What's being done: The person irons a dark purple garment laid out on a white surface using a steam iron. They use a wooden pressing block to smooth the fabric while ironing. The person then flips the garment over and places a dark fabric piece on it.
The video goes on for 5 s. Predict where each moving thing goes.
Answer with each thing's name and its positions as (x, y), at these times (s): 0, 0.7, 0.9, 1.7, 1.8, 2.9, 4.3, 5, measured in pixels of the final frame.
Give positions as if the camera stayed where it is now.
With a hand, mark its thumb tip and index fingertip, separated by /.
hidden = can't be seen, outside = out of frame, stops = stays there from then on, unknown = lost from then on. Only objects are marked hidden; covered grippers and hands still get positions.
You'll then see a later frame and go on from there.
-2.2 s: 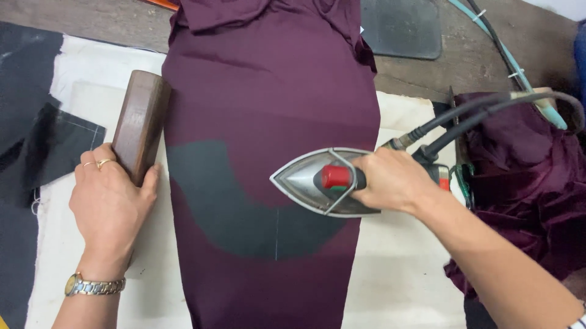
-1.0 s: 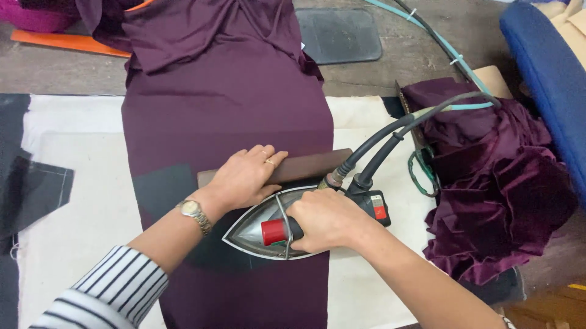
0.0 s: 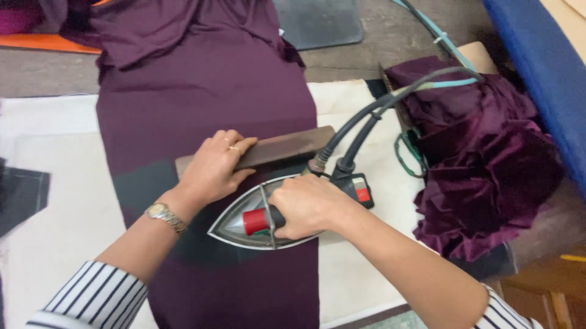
wooden pressing block: (256, 154) (254, 154) (254, 140) (257, 158) (257, 158) (261, 153) (279, 146) (279, 146)
left hand: (251, 172)/(252, 140) (247, 155)/(251, 140) (246, 162)/(247, 126) (253, 178)/(251, 144) (252, 177)/(251, 144) (261, 173)/(263, 137) (121, 190)/(112, 175) (119, 189)/(112, 175)
right hand: (278, 233)/(288, 215) (279, 231)/(286, 216) (279, 227)/(289, 215) (280, 224)/(290, 213) (280, 224)/(289, 213) (281, 228)/(290, 215) (287, 233)/(294, 220) (290, 231)/(295, 221)

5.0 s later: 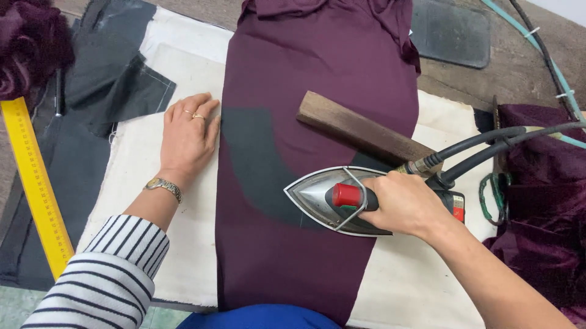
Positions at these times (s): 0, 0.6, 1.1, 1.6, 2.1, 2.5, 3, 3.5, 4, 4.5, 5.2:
steam iron with black handle: (371, 201) (370, 201) (346, 199) (295, 193) (304, 190) (305, 192) (301, 190) (299, 192) (305, 192) stops
wooden pressing block: (369, 135) (369, 135) (369, 135) (369, 135) (369, 135) (376, 125) (413, 202) (421, 151) (443, 182) (474, 178) (453, 178)
left hand: (218, 118)/(217, 103) (219, 119)/(217, 104) (218, 117)/(217, 105) (211, 112)/(215, 105) (249, 118)/(256, 122) (359, 201)/(341, 191) (355, 204)/(336, 193) (354, 206)/(335, 193) (351, 185)/(348, 176) (367, 116)/(385, 122) (217, 94)/(229, 93)
right hand: (364, 214)/(370, 208) (365, 215)/(371, 209) (342, 206)/(349, 202) (286, 203)/(291, 187) (410, 181)/(412, 171) (379, 141)/(384, 114) (403, 217)/(415, 192) (411, 163)/(429, 141) (435, 193)/(454, 178) (451, 201)/(475, 180) (269, 212)/(292, 190)

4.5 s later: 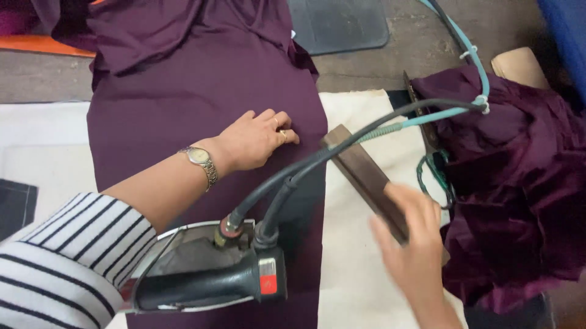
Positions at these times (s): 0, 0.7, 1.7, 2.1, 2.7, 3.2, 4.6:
steam iron with black handle: (200, 272) (198, 274) (297, 233) (284, 191) (298, 189) (262, 121) (200, 283)
wooden pressing block: (383, 194) (361, 200) (361, 200) (361, 200) (361, 200) (361, 200) (372, 193)
left hand: (270, 146)/(294, 144) (70, 193)/(92, 183) (117, 174)/(122, 163) (117, 172)/(123, 161) (117, 168)/(120, 162) (102, 170)/(107, 159) (82, 169)/(98, 159)
right hand: (368, 225)/(384, 196) (147, 327)/(183, 278) (267, 239)/(282, 211) (257, 189)/(272, 182) (274, 177)/(304, 182) (239, 123)/(268, 117) (364, 226)/(388, 193)

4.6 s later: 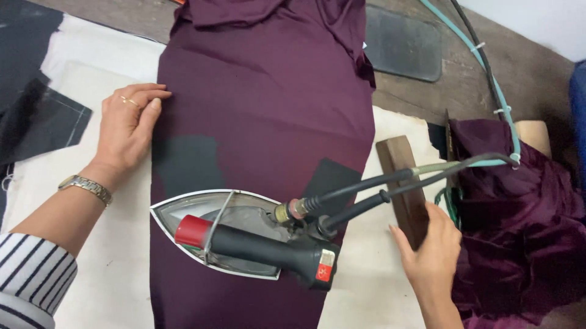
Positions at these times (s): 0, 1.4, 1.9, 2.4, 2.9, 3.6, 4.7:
steam iron with black handle: (245, 239) (245, 239) (245, 239) (249, 240) (216, 196) (209, 159) (209, 159)
wooden pressing block: (408, 201) (365, 214) (357, 208) (357, 208) (357, 208) (357, 208) (259, 227)
left hand: (157, 102)/(170, 96) (158, 103)/(170, 98) (159, 104)/(168, 97) (140, 112)/(152, 103) (114, 101)/(132, 92) (82, 83)/(114, 80) (59, 245)/(75, 263)
right hand: (394, 228)/(425, 205) (357, 234)/(371, 203) (326, 252)/(322, 243) (219, 264)/(252, 241) (176, 215)/(207, 185) (309, 168)/(315, 151) (262, 245)/(267, 211)

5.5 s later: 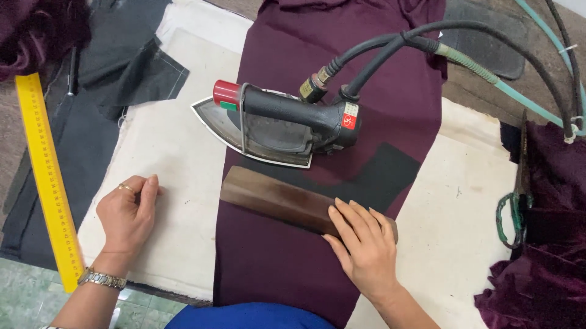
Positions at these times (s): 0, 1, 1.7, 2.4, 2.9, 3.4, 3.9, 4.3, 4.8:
steam iron with black handle: (278, 123) (275, 130) (292, 99) (478, 187) (478, 180) (479, 175) (476, 175) (475, 178) (471, 180)
wooden pressing block: (308, 207) (303, 226) (307, 225) (294, 222) (301, 225) (307, 240) (297, 248) (306, 209) (284, 157)
left hand: (152, 178)/(157, 198) (318, 239)/(320, 210) (314, 244)/(321, 210) (311, 240)/(320, 209) (305, 240)/(323, 211) (312, 248)/(326, 237) (292, 262)/(320, 235) (308, 223)/(326, 195) (291, 176)/(303, 146)
right hand: (327, 230)/(331, 210) (228, 129)/(270, 121) (248, 87)/(292, 78) (500, 155)/(501, 175) (502, 140)/(505, 162) (506, 134)/(509, 156) (505, 134)/(508, 155) (501, 135)/(503, 159) (499, 138)/(500, 162)

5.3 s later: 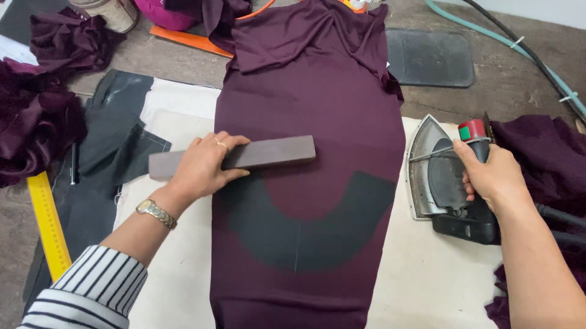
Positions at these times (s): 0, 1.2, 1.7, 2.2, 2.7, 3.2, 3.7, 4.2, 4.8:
steam iron with black handle: (451, 183) (450, 180) (452, 181) (450, 180) (451, 181) (453, 182) (457, 180) (462, 178) (465, 185)
wooden pressing block: (233, 157) (217, 157) (229, 209) (256, 218) (215, 191) (176, 156) (126, 225) (95, 206) (88, 217)
dark purple garment: (307, 160) (307, 160) (307, 160) (307, 160) (307, 160) (307, 160) (307, 160) (307, 160) (305, 174)
left hand: (247, 171)/(246, 143) (229, 171)/(220, 143) (239, 223)/(233, 194) (263, 233)/(261, 202) (228, 204)/(217, 176) (189, 161)/(161, 153) (142, 237)/(123, 209) (99, 219)/(85, 196) (243, 259)/(244, 272)
right hand: (456, 140)/(467, 161) (457, 141)/(466, 161) (456, 142)/(466, 162) (455, 142)/(466, 163) (457, 142)/(469, 165) (460, 143)/(470, 164) (462, 142)/(475, 164) (490, 152)/(501, 151) (368, 285)/(376, 285)

